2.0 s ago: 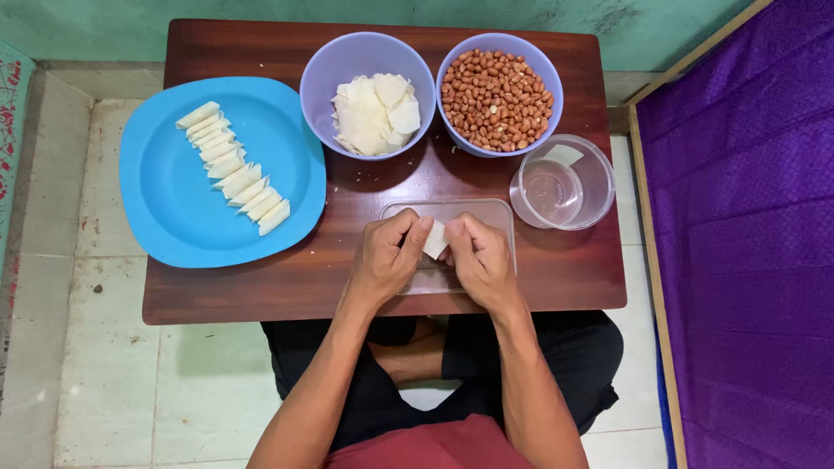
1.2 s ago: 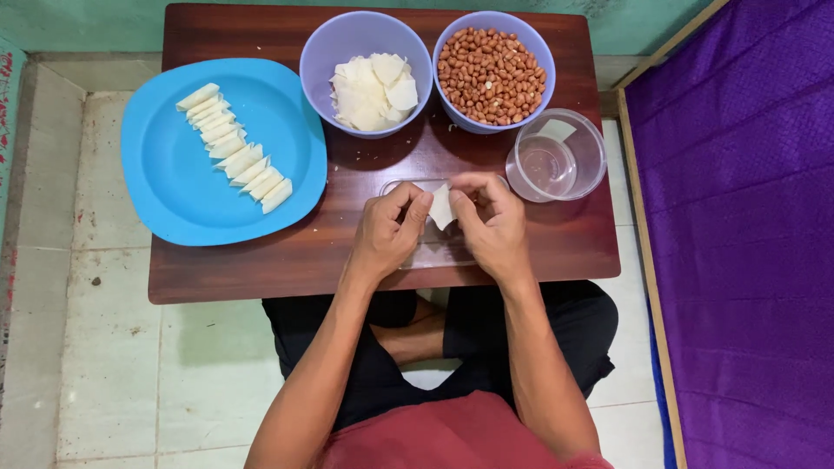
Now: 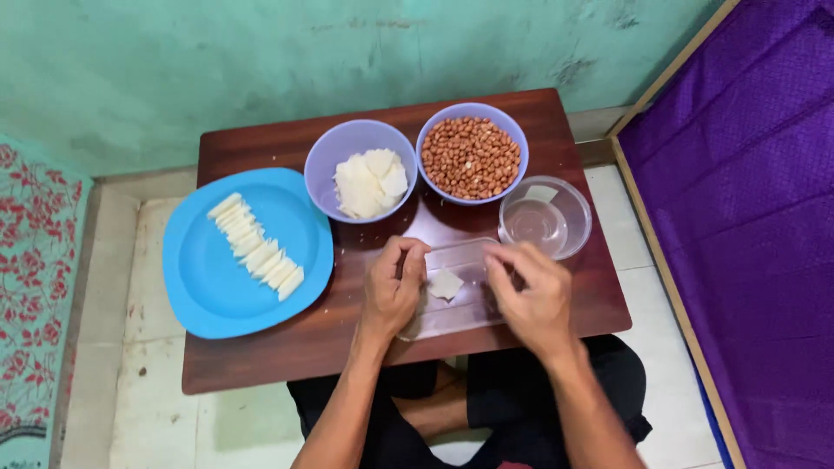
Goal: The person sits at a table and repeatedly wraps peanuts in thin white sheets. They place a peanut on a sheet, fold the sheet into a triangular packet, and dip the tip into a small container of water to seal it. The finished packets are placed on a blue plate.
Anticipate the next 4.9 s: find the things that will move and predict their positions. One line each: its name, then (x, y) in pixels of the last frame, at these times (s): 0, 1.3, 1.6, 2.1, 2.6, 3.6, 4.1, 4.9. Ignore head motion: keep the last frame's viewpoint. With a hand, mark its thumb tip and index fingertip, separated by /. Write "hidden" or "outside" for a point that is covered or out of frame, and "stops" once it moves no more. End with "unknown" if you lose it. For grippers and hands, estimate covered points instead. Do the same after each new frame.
left hand: (417, 248)/(427, 251) (429, 238)/(436, 228) (439, 300)/(438, 290) (440, 301)/(437, 299) (440, 303)/(439, 299) (436, 299)/(436, 292) (436, 297)/(434, 295) (436, 291)/(432, 287)
right hand: (488, 258)/(480, 250) (456, 249)/(451, 248) (453, 293)/(449, 289) (448, 296)/(445, 293) (451, 296)/(446, 293) (444, 298)/(444, 294) (444, 297)/(447, 296) (444, 287)/(444, 289)

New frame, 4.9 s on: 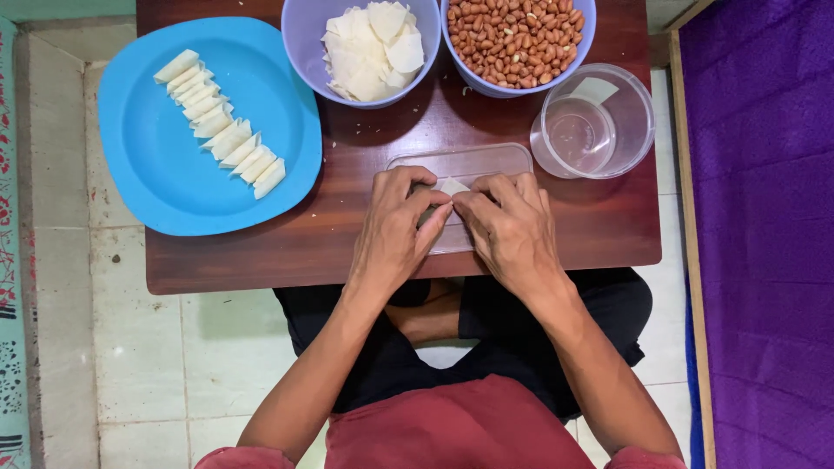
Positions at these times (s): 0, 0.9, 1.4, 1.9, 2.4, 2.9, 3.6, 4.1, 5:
thin white wrapper sheet: (452, 190) (433, 205) (430, 210) (426, 220) (440, 213) (440, 210) (452, 201) (460, 193) (516, 183)
left hand: (449, 207)/(443, 202) (436, 212)/(430, 208) (434, 213)/(430, 209) (444, 228)/(429, 199) (444, 221)/(444, 201) (435, 206)/(437, 199) (451, 208)/(455, 194) (460, 200)/(460, 195) (518, 182)/(513, 187)
right hand: (459, 204)/(458, 206) (445, 207)/(440, 208) (444, 209)/(435, 201) (439, 221)/(420, 218) (447, 215)/(433, 220) (448, 206)/(437, 204) (456, 204)/(449, 204) (469, 195)/(464, 196) (630, 139)/(587, 152)

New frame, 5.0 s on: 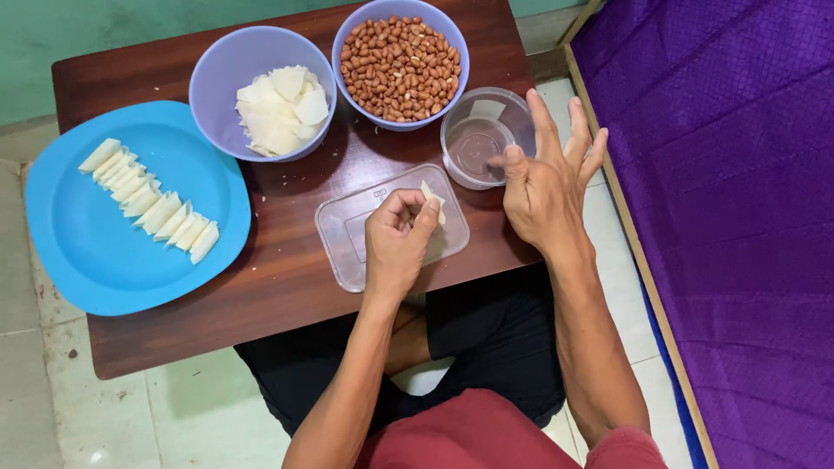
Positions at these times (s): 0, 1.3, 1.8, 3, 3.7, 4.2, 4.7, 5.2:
thin white wrapper sheet: (433, 202) (445, 211) (443, 213) (445, 220) (435, 240) (424, 261) (341, 270) (203, 284)
left hand: (435, 201)/(433, 206) (443, 214)/(449, 212) (440, 214)/(448, 214) (450, 227)/(450, 217) (446, 244)/(430, 233) (434, 274)/(426, 249) (334, 287)/(326, 269) (192, 295)/(185, 284)
right hand: (513, 147)/(489, 164) (514, 247)/(455, 210) (507, 250)/(452, 213) (458, 223)/(457, 219) (453, 254)/(435, 239) (431, 265)/(426, 261) (356, 272)/(356, 266) (202, 279)/(191, 267)

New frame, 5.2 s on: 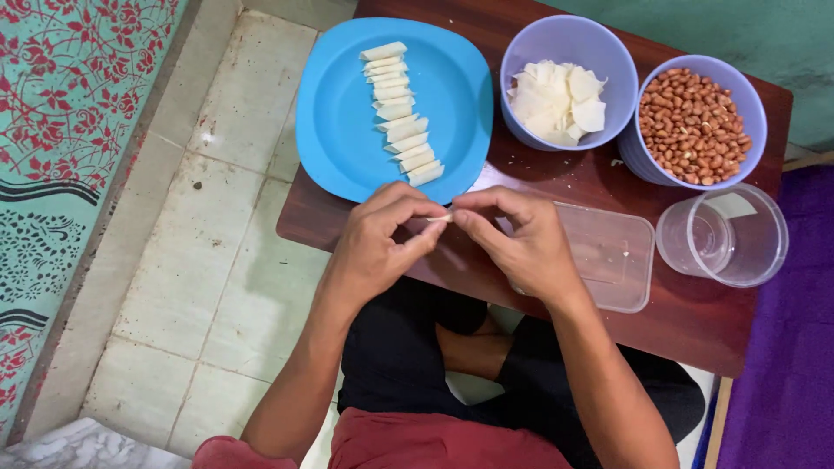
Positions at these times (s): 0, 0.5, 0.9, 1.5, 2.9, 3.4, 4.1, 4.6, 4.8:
thin white wrapper sheet: (439, 218) (397, 100) (389, 44) (388, 61) (390, 44) stops
thin white wrapper sheet: hidden hidden hidden hidden hidden hidden (559, 93) (592, 207) (619, 239)
left hand: (444, 225)/(446, 213) (376, 95)/(382, 91) (372, 43)/(367, 40) (406, 46)/(408, 42) (551, 109)/(538, 123) (551, 116)/(555, 107) (570, 60)/(597, 49) (616, 183)/(642, 148) (629, 258)/(638, 245)
right hand: (456, 215)/(452, 200) (422, 110)/(412, 96) (400, 57)/(391, 44) (441, 111)/(433, 101) (611, 162)/(617, 136) (614, 163)/(618, 140) (614, 160)/(617, 139) (631, 191)/(673, 165) (647, 248)/(679, 238)

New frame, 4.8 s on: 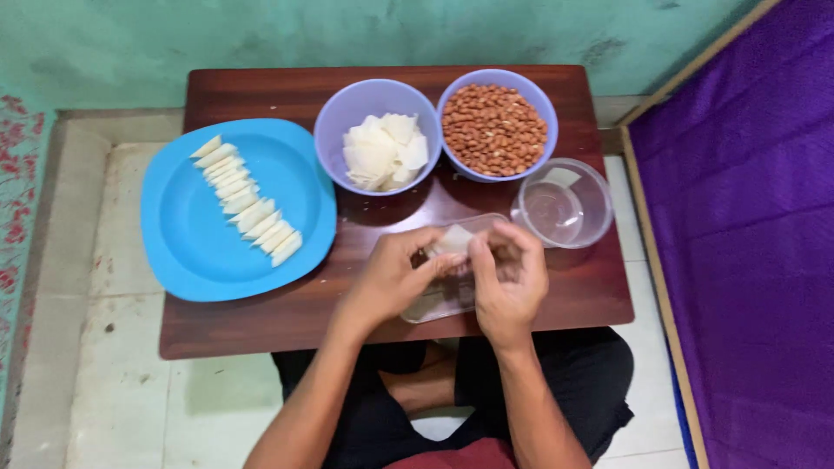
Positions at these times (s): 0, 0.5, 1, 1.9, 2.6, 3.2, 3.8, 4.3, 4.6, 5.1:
thin white wrapper sheet: (452, 242) (503, 271) (476, 262) (474, 262) (474, 272) (458, 270) (464, 272) stops
left hand: (462, 257)/(468, 242) (508, 281)/(511, 285) (453, 260)/(462, 266) (452, 253)/(459, 251) (463, 273)/(464, 265) (446, 264)/(448, 257) (455, 267)/(458, 260) (465, 282)/(455, 240) (459, 270)/(465, 260) (456, 271)/(459, 263)
right hand: (479, 241)/(499, 223) (598, 280)/(595, 285) (493, 259)/(508, 237) (497, 260)/(504, 239) (472, 274)/(503, 226) (469, 271)/(468, 257) (475, 268)/(473, 256) (491, 267)/(483, 253) (493, 272)/(482, 276) (495, 269)/(482, 273)

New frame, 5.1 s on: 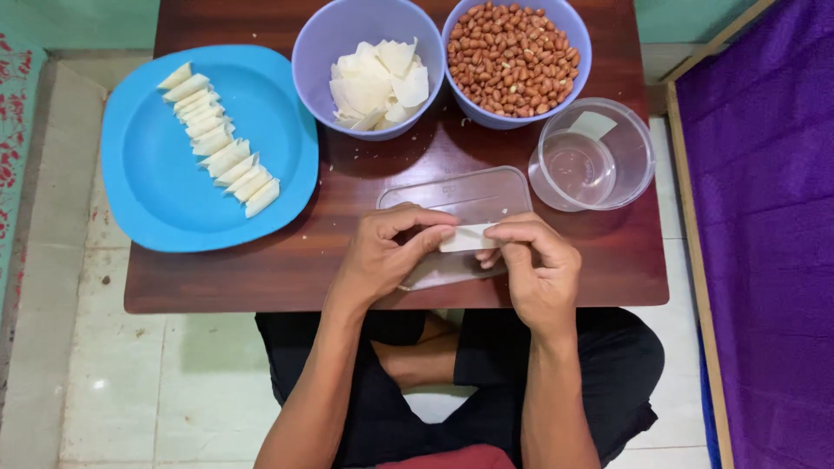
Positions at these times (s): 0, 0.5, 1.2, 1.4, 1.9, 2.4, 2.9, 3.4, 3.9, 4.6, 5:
thin white wrapper sheet: (468, 237) (473, 209) (446, 229) (447, 232) stops
left hand: (454, 232)/(458, 222) (409, 198)/(421, 184) (444, 231)/(447, 220) (447, 236)/(447, 221) (440, 218)/(442, 215) (465, 117)/(476, 105) (463, 110)/(471, 107) stops
right hand: (502, 231)/(485, 236) (496, 220)/(490, 205) (455, 258)/(446, 252) (460, 255)/(449, 249) (459, 260)/(456, 247) (495, 85)/(502, 23) (495, 57)/(483, 36) (515, 56)/(503, 36) (495, 88)/(487, 54) (498, 86)/(492, 57) (517, 72)/(514, 35)

